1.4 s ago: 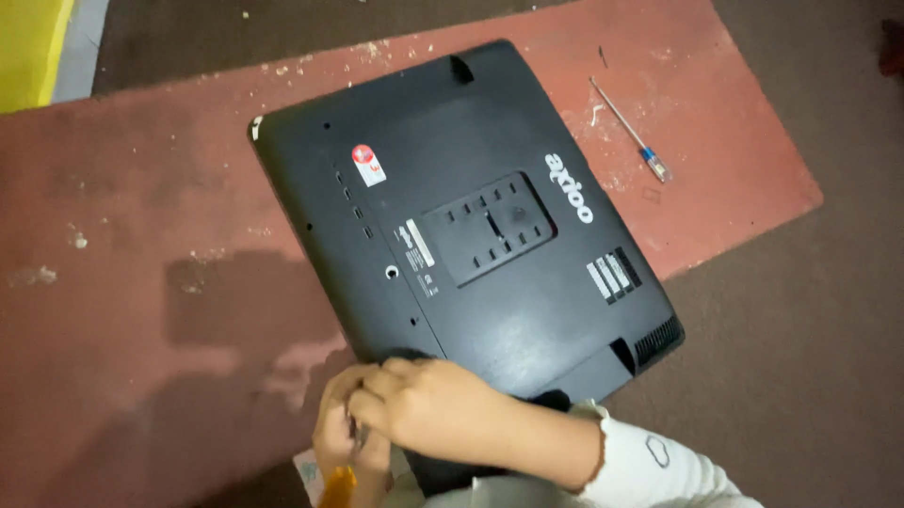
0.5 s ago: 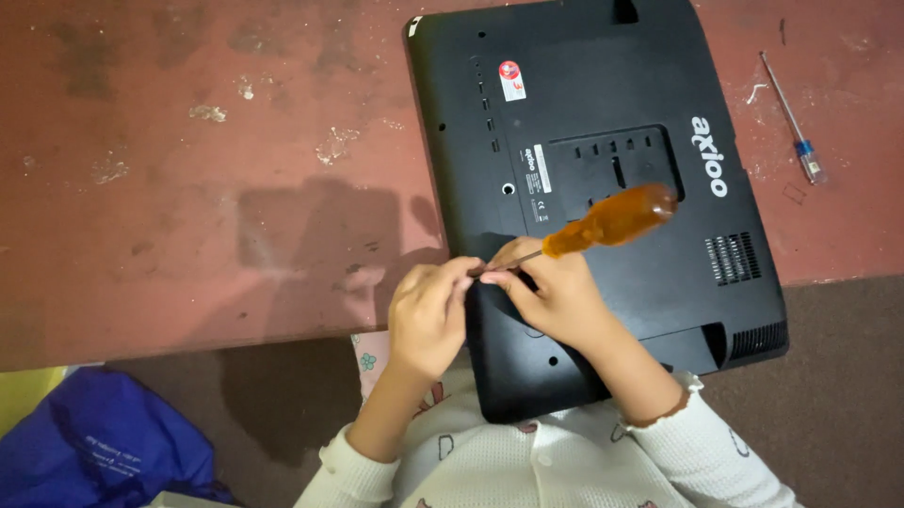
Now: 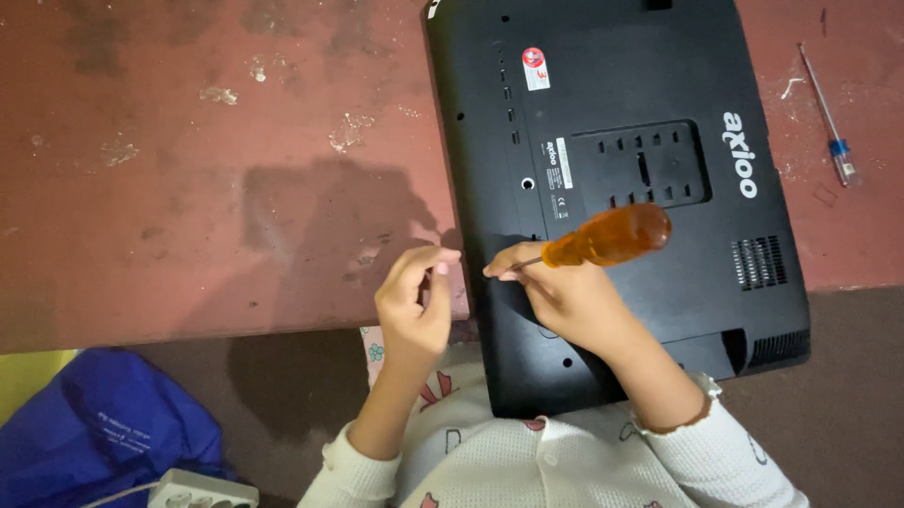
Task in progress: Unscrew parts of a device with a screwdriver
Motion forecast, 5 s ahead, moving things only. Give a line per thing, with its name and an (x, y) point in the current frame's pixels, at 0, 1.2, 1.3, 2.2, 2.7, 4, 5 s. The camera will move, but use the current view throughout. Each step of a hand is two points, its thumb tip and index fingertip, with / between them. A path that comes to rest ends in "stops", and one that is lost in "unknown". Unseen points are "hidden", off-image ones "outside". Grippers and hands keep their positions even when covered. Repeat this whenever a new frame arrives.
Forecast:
orange-handled screwdriver: (576, 248) (545, 323) (535, 351) (537, 317) (482, 304) (548, 276) (536, 309)
left hand: (438, 266)/(457, 259) (495, 277)/(494, 249) (493, 283)/(489, 281) (496, 281)/(507, 273) (486, 294)/(486, 288) (593, 282)/(486, 154) (487, 312)/(495, 270)
right hand: (504, 266)/(494, 278) (495, 277)/(494, 279) (492, 281)/(494, 285) (512, 273)/(498, 286) (523, 285)/(498, 273) (627, 300)/(604, 259) (579, 353)/(499, 314)

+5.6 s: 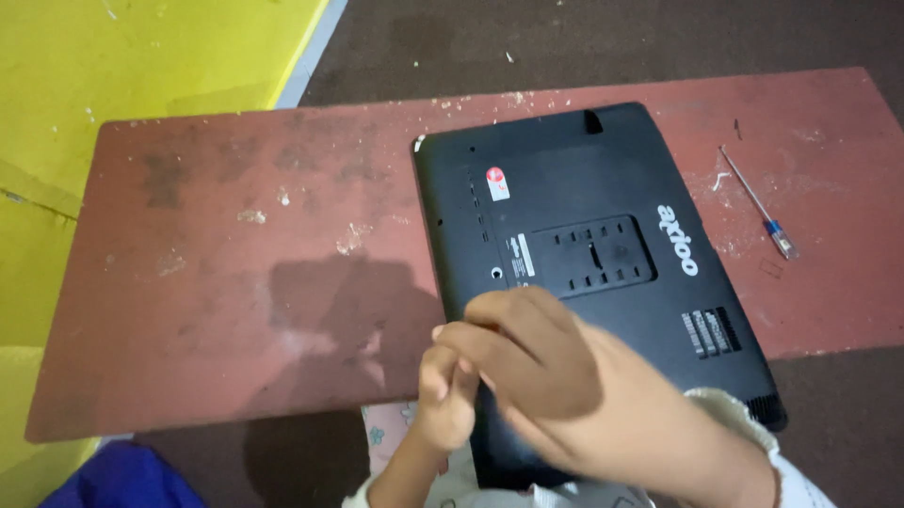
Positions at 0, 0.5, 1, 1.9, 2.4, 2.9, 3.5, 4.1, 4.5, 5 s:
black Axioo all-in-one computer: (576, 265) (576, 265) (576, 265) (576, 265) (576, 265) (576, 265) (575, 265) (500, 245) (514, 243) (520, 255)
orange-handled screwdriver: (485, 367) (482, 370) (579, 376) (760, 237) (760, 220) (756, 220) (789, 246) stops
blue and clear-handled screwdriver: (761, 209) (761, 209) (761, 209) (761, 209) (781, 197) (749, 227) (766, 231) stops
left hand: (470, 357)/(492, 383) (474, 355)/(482, 353) (486, 355)/(496, 337) (472, 151)/(481, 127) (478, 151)/(488, 132) (498, 159)/(502, 128) (492, 163)/(478, 154) (411, 314)/(344, 272) (426, 305)/(361, 269) (450, 199)/(399, 163)
right hand: (499, 382)/(445, 346) (526, 376)/(471, 321) (556, 392)/(559, 348) (755, 291)/(778, 264) (733, 238)/(778, 207) (733, 263)/(765, 219) (596, 398)/(629, 350) (596, 186)/(582, 163) (615, 217)/(624, 180) (548, 181)/(575, 141)

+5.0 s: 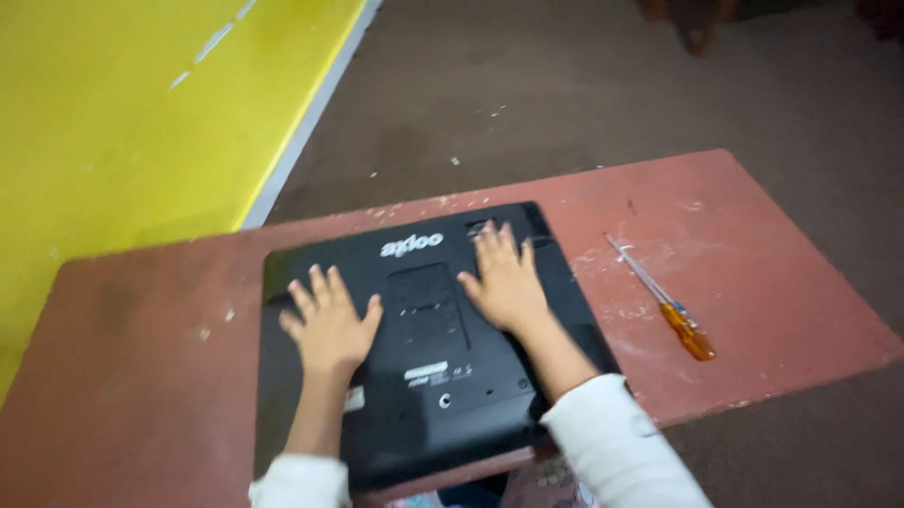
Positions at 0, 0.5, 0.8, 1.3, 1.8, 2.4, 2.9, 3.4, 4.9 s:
black Axioo all-in-one computer: (427, 336) (427, 336) (427, 336) (427, 336) (427, 336) (427, 336) (434, 362) (414, 359) (433, 340)
left hand: (377, 300)/(330, 274) (371, 303)/(330, 280) (372, 303)/(331, 280) (370, 315)/(339, 291) (374, 329)/(340, 300) (351, 421)/(328, 369) outside/(289, 478) (90, 499)/outside (319, 321)/(262, 285)
right hand: (459, 276)/(479, 239) (461, 280)/(477, 245) (462, 279)/(477, 244) (465, 289)/(481, 254) (471, 300)/(488, 265) (533, 403)/(529, 338) (611, 460)/(600, 407) unknown

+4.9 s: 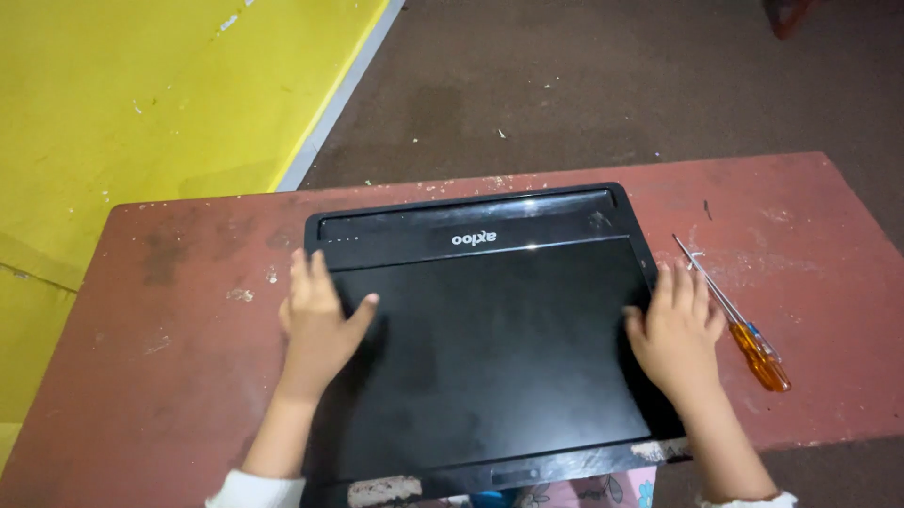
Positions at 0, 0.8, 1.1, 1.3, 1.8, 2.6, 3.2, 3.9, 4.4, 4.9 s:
black Axioo all-in-one computer: (487, 332) (489, 324) (489, 324) (489, 324) (489, 324) (489, 324) (484, 326) (514, 299) (519, 233) (533, 359)
left hand: (371, 298)/(315, 253) (460, 252)/(433, 211) (461, 250)/(433, 210) (460, 251)/(433, 212) (459, 248)/(434, 212) (461, 255)/(435, 218) (324, 244)/(286, 249) (266, 198)/(247, 207) (97, 346)/(120, 232) outside/(262, 462)
right hand: (630, 307)/(660, 267) (481, 258)/(503, 211) (483, 258)/(503, 210) (484, 259)/(504, 211) (484, 259)/(503, 211) (484, 258)/(503, 213) (603, 207)/(647, 193) (747, 176)/(746, 204) outside outside/(790, 456)

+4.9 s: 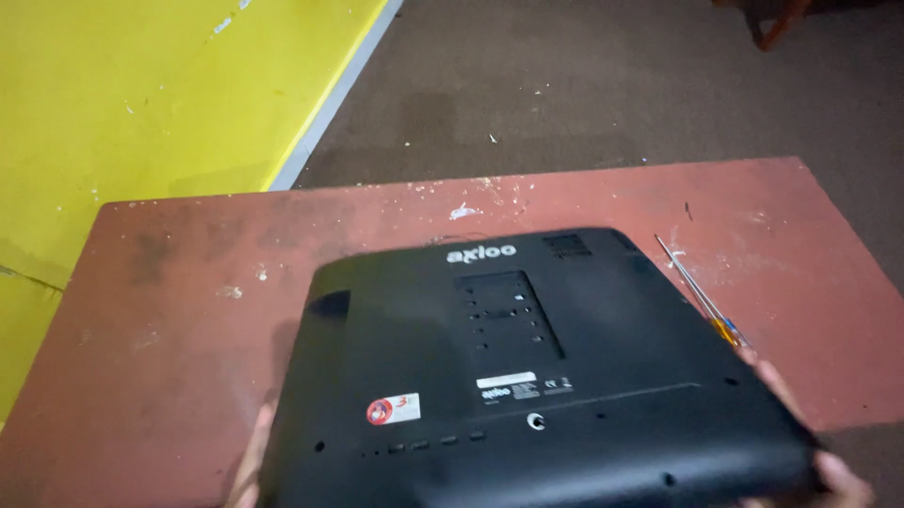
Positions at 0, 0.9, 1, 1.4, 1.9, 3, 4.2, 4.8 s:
black Axioo all-in-one computer: (516, 360) (489, 335) stops
left hand: outside/(245, 468) (303, 417)/(304, 391) (329, 426)/(324, 389) (373, 503)/(377, 390) outside/(366, 390) (387, 494)/(366, 387) (386, 483)/(364, 390) (389, 473)/(366, 387)
right hand: (798, 505)/(757, 447) (656, 443)/(691, 372) (660, 444)/(696, 373) (658, 444)/(690, 369) (721, 417)/(765, 344) (609, 451)/(638, 343) (612, 449)/(638, 352) (662, 414)/(657, 373)

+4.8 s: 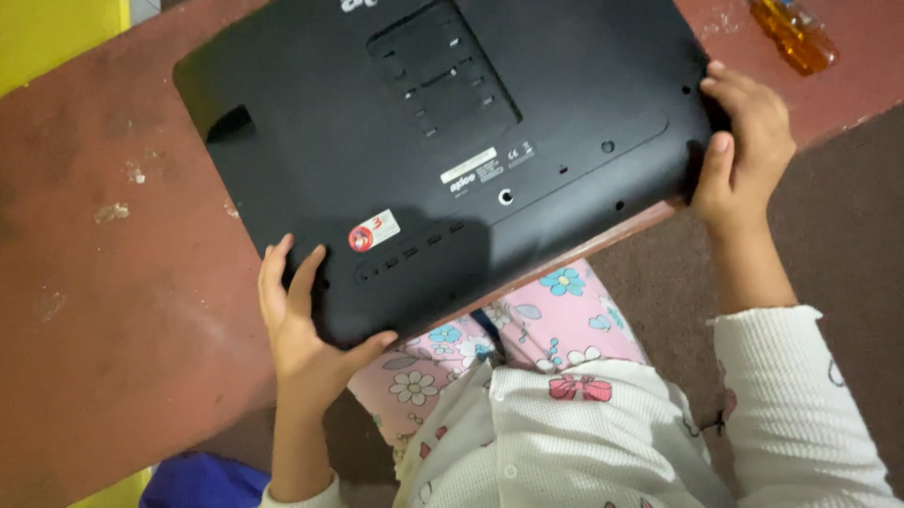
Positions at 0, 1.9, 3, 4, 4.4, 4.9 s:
orange-handled screwdriver: (770, 17) (566, 125) (103, 468) (313, 336) (327, 308) (306, 283)
left hand: (394, 331)/(324, 252) (234, 381)/(243, 331) (303, 376)/(312, 358) (322, 367)/(319, 360) (323, 366)/(314, 369) (315, 375)/(309, 368)
right hand: (725, 137)/(703, 88) (625, 79)/(578, 87) outside (284, 402)/(282, 401) (317, 366)/(308, 367) (295, 374)/(293, 380)

